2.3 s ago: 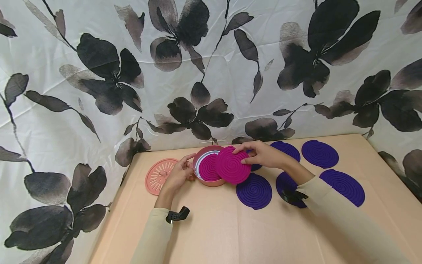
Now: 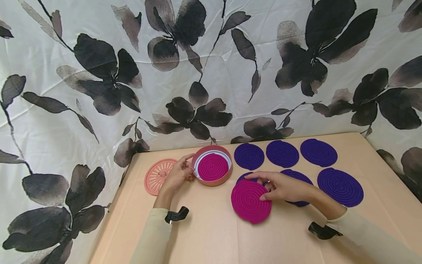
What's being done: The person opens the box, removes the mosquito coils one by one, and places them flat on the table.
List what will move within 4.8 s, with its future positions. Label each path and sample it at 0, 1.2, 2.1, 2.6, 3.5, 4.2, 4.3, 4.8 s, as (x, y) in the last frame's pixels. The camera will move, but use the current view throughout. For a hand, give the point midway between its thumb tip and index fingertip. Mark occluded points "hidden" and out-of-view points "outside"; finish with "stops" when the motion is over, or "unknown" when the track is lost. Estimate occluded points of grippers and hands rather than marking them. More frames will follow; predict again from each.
magenta mosquito coil: (251, 202) (253, 214) (259, 229) (260, 233) (259, 237) stops
right hand: (253, 190) (253, 203) (260, 212) (263, 215) (264, 212) (258, 195) (256, 192) (248, 181)

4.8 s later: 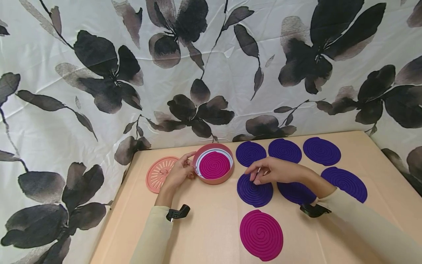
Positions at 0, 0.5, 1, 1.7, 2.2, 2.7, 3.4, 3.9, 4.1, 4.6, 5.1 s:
right hand: (250, 179) (241, 168) (233, 164) (222, 157) (216, 154) (214, 154) (207, 158) unknown

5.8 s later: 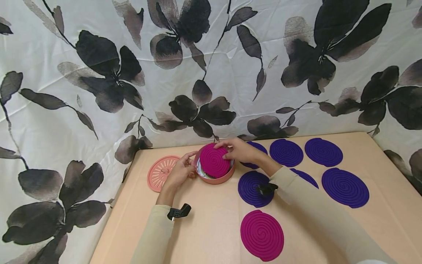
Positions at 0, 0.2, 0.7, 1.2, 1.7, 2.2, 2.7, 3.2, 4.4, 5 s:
magenta mosquito coil: (215, 161) (217, 159) (225, 157) (237, 162) (251, 161) (263, 160) (273, 166) (280, 173) (299, 183) (305, 192)
right hand: (218, 154) (219, 151) (228, 150) (240, 154) (255, 153) (266, 151) (275, 154) (280, 161) (297, 170) (303, 178)

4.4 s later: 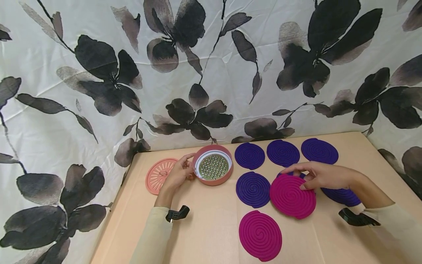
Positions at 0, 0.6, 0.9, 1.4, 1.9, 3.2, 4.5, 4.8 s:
magenta mosquito coil: (293, 197) (299, 207) (302, 211) (305, 222) (310, 226) (313, 238) stops
left hand: (193, 163) (193, 162) (194, 163) (193, 163) (193, 163) (193, 162) (180, 159) (172, 162)
right hand: (292, 182) (298, 192) (300, 195) (302, 201) (305, 205) (308, 203) (303, 151) (309, 150)

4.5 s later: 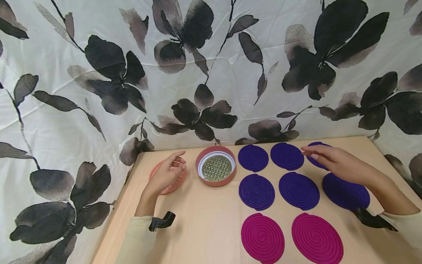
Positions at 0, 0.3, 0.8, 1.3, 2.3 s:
left hand: (183, 160) (176, 162) (180, 169) stops
right hand: (307, 154) (314, 152) (323, 157) unknown

